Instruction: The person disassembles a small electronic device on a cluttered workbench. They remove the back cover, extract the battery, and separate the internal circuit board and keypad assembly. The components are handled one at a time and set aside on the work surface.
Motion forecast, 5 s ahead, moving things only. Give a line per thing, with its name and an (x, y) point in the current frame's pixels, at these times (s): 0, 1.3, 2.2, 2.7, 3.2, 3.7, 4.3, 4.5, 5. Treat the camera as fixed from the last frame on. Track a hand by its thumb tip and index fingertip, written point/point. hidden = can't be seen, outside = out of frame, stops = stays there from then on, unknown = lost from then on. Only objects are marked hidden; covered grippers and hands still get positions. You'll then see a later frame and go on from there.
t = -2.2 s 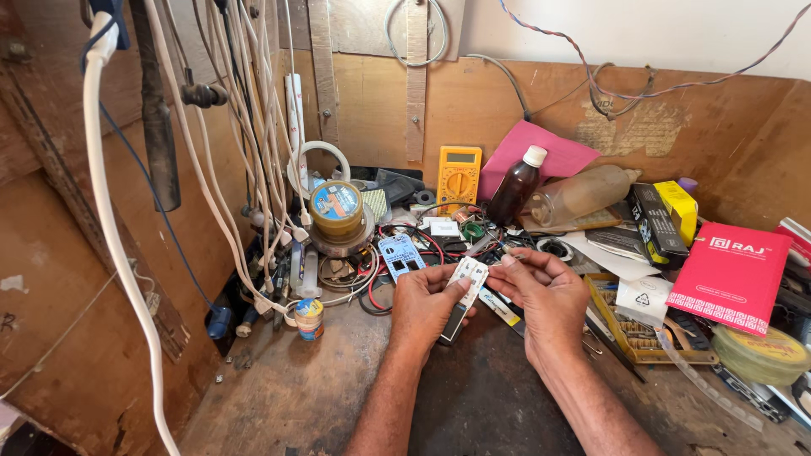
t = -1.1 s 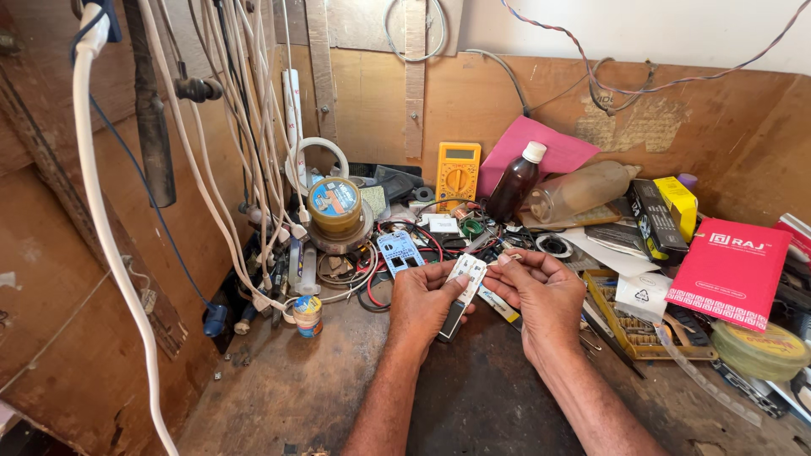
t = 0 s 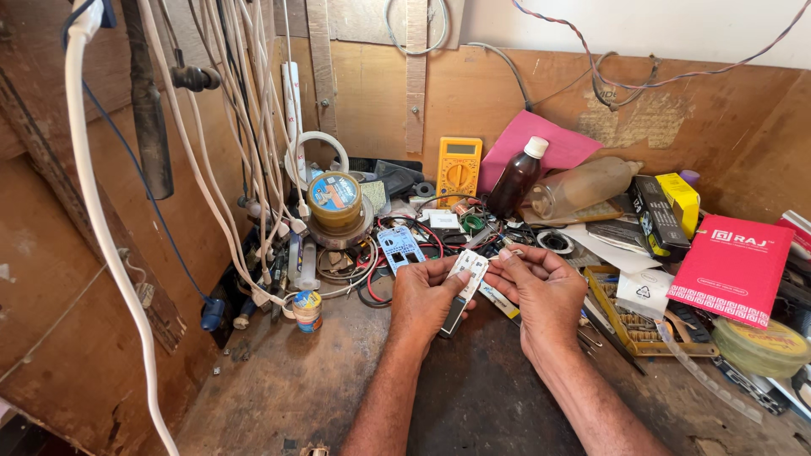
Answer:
left hand: (468, 271)/(468, 258) (464, 271)/(464, 266) (461, 265)/(458, 245) stops
right hand: (508, 253)/(509, 250) (497, 262)/(496, 259) (493, 268)/(489, 262) stops

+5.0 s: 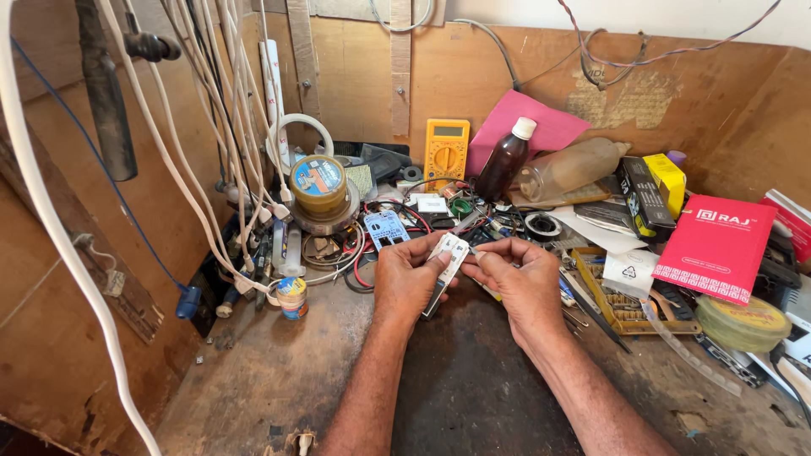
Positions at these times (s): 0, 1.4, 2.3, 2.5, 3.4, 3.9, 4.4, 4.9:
phone circuit board with white keypad and screen: (444, 270) (441, 244) (442, 252) (441, 253) (442, 254) (442, 247) (441, 252) (440, 256)

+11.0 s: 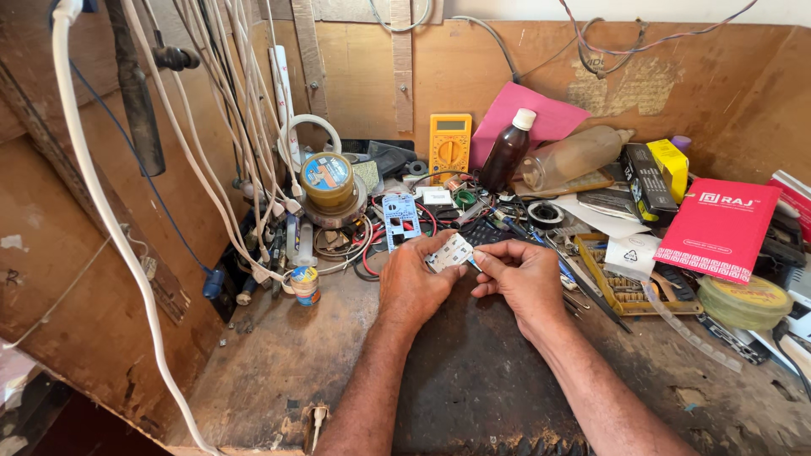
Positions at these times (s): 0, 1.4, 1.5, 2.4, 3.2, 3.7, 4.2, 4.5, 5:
phone circuit board with white keypad and screen: (449, 256) (437, 254) (442, 259) (448, 269) (449, 269) (449, 265) (452, 271) stops
left hand: (465, 271)/(452, 233) (446, 246)/(437, 224) (445, 250)/(441, 230) (449, 260)/(452, 233) (452, 258)/(455, 231) (453, 253)/(457, 228) (455, 259)/(462, 235) (454, 263)/(459, 239) (458, 255)/(458, 237)
right hand: (477, 255)/(475, 253) (555, 246)/(557, 237) (558, 251)/(559, 239) (473, 252)/(474, 233) (465, 244)/(471, 238) (464, 237)/(471, 233) (466, 239)/(474, 241) (465, 240)/(473, 243) (460, 255)/(466, 234)

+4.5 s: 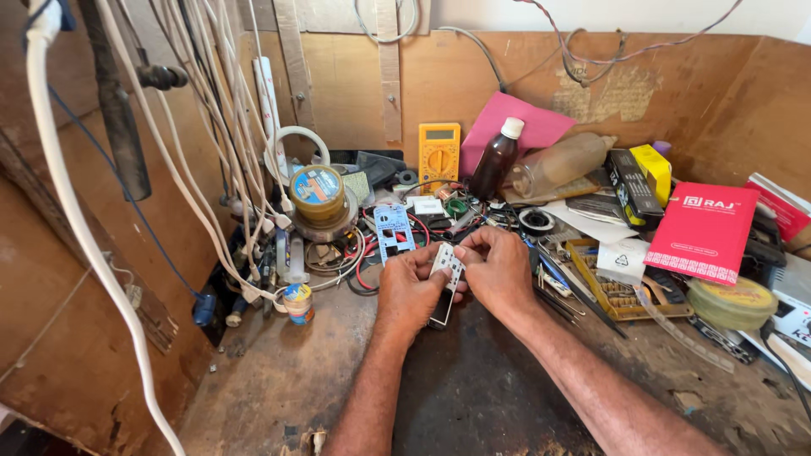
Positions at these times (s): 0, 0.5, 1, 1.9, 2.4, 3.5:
left hand: (447, 271)/(451, 247) (451, 263)/(450, 246) (445, 282)/(448, 245) (448, 282)/(444, 241) (446, 281)/(446, 240) (440, 298)/(455, 241)
right hand: (457, 249)/(465, 251) (454, 264)/(459, 242) (460, 267)/(458, 257) (463, 258)/(463, 250) (457, 265)/(457, 257) (460, 266)/(458, 244)

